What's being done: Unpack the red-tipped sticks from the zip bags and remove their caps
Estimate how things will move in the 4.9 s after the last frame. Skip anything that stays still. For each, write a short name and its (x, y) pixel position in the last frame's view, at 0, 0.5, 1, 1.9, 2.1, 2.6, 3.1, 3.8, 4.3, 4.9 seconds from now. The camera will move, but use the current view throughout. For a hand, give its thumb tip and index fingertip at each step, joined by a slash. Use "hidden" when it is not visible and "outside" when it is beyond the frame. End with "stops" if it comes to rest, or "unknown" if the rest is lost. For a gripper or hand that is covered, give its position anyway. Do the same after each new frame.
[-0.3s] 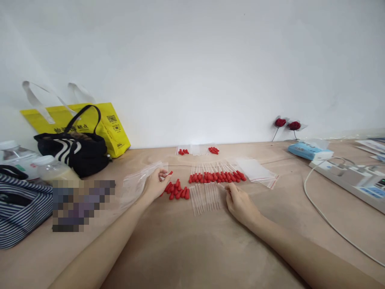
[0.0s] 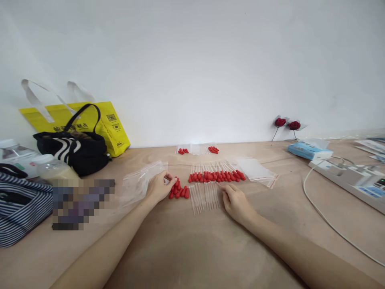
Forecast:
red rubber cap: (190, 179) (190, 179) (190, 176) (202, 199) (204, 201) (205, 205) (205, 204) (187, 183) (165, 177) (158, 179)
clear glass dropper tube: (191, 169) hidden hidden (211, 199) (211, 201) (211, 206) (210, 205) (222, 183) (222, 192) hidden
left hand: (175, 179)/(171, 180) (191, 176)/(186, 179) (191, 170)/(189, 176) (202, 201)/(203, 196) (205, 201)/(209, 197) (204, 204)/(205, 205) (203, 204)/(206, 206) (183, 187)/(188, 180) (167, 178)/(162, 178) (167, 175)/(164, 180)
right hand: (226, 193)/(220, 194) (220, 193)/(215, 194) (228, 188)/(221, 181) (214, 199)/(208, 196) (213, 201)/(206, 197) (215, 205)/(209, 205) (214, 206)/(210, 205) (229, 190)/(221, 182) (227, 191)/(222, 193) (221, 193)/(215, 191)

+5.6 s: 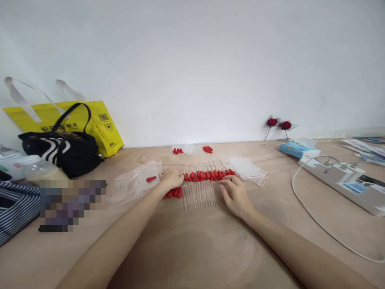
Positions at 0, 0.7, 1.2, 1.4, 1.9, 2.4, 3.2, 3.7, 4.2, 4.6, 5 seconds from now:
red rubber cap: (151, 179) (151, 179) (151, 179) (151, 179) (151, 179) (151, 179) (151, 179) (151, 179) (151, 179) (151, 174) (170, 181)
red rubber cap: (182, 176) (195, 200) (198, 204) (197, 205) (197, 204) (197, 204) (184, 196) (166, 178) hidden hidden hidden
clear glass dropper tube: hidden (204, 199) (203, 203) (202, 204) (204, 205) (204, 205) (216, 189) (217, 186) hidden hidden hidden
left hand: (183, 175)/(179, 182) (193, 201)/(192, 200) (199, 202)/(199, 201) (197, 202)/(199, 201) (191, 203)/(194, 205) (189, 205)/(194, 207) (181, 196)/(183, 195) (166, 178)/(161, 179) (157, 173)/(157, 174) (155, 177)/(153, 178) (177, 180)/(172, 181)
right hand: (223, 187)/(218, 184) (206, 200)/(200, 193) (206, 202)/(202, 201) (208, 202)/(203, 202) (209, 203)/(205, 204) (209, 204)/(205, 206) (221, 193)/(216, 189) (222, 189)/(217, 192) (216, 192)/(211, 191) stops

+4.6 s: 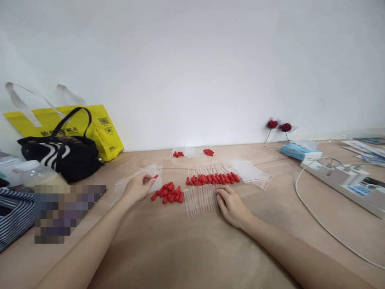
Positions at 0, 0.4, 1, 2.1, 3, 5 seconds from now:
red rubber cap: (153, 177) (172, 185) hidden hidden hidden hidden
red rubber cap: (188, 181) (188, 181) (189, 180) (201, 209) (192, 205) hidden
clear glass dropper tube: hidden hidden hidden (208, 209) (220, 190) hidden
left hand: (156, 180)/(155, 181) (179, 184)/(174, 184) (189, 173)/(186, 174) (203, 208)/(205, 203) (188, 204)/(192, 203) (195, 177)/(192, 179)
right hand: (219, 195)/(214, 195) (219, 195)/(214, 195) (226, 191)/(220, 191) (213, 208)/(204, 204) (227, 195)/(219, 189) (225, 193)/(218, 191)

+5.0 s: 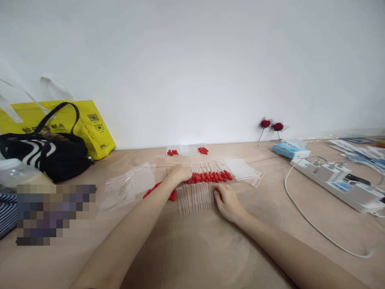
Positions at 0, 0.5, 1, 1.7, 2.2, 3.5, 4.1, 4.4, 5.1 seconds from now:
red rubber cap: (188, 181) (184, 194) (193, 204) (196, 208) (185, 199) hidden hidden hidden hidden
clear glass dropper tube: hidden (196, 192) (201, 204) (201, 208) (213, 186) (217, 190) hidden hidden hidden
red rubber cap: hidden hidden hidden (185, 180) (185, 180) (185, 180) (182, 175) (190, 205) (193, 209)
clear glass dropper tube: hidden hidden hidden hidden hidden hidden (190, 169) (203, 204) (199, 209)
left hand: (188, 176)/(186, 178) (183, 195)/(182, 198) (191, 205)/(193, 203) (192, 206)/(197, 207) (181, 199)/(186, 197) (179, 176)/(174, 180) (181, 177)/(179, 182) (187, 204)/(187, 204) (193, 209)/(197, 207)
right hand: (218, 192)/(211, 190) (213, 193)/(215, 174) (205, 203)/(196, 198) (205, 206)/(199, 207) (219, 193)/(211, 185) (220, 190)/(215, 188) (220, 189)/(217, 182) (207, 205)/(202, 192) (203, 209)/(197, 206)

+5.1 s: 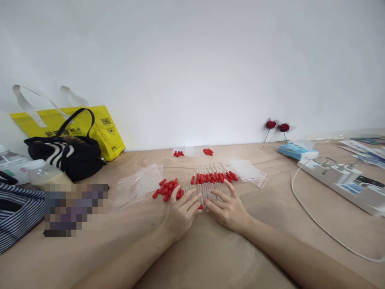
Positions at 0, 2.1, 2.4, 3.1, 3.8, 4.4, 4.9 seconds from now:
clear glass dropper tube: (206, 207) (227, 186) hidden hidden hidden hidden hidden
red rubber cap: (193, 181) hidden (195, 181) (195, 205) (201, 207) (202, 211) (185, 199)
clear glass dropper tube: hidden hidden hidden (208, 203) (206, 207) (206, 211) (216, 198)
right hand: (210, 208)/(204, 205) (231, 189)/(225, 188) (232, 189)/(225, 187) (216, 203)/(210, 192) (207, 207)/(202, 202) (209, 211)/(205, 210) (220, 199)/(215, 196)

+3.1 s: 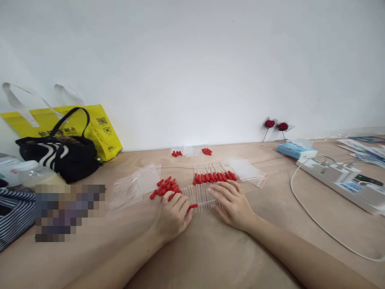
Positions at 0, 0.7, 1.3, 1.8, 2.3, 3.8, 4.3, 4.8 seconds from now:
red rubber cap: (193, 206) (199, 208) (200, 212) (183, 200) (167, 180) hidden hidden hidden
clear glass dropper tube: (206, 204) (204, 209) (204, 212) (215, 199) (226, 188) hidden hidden hidden
red rubber cap: hidden hidden (194, 180) (194, 180) (194, 180) hidden (188, 181) (189, 173)
left hand: (191, 206)/(189, 209) (197, 208)/(201, 204) (193, 210)/(199, 214) (179, 199)/(184, 200) (167, 175)/(161, 178) unknown
right hand: (214, 204)/(208, 192) (205, 208)/(200, 203) (207, 212)/(203, 211) (219, 200)/(213, 197) (233, 191)/(227, 190) (228, 192)/(224, 192) stops

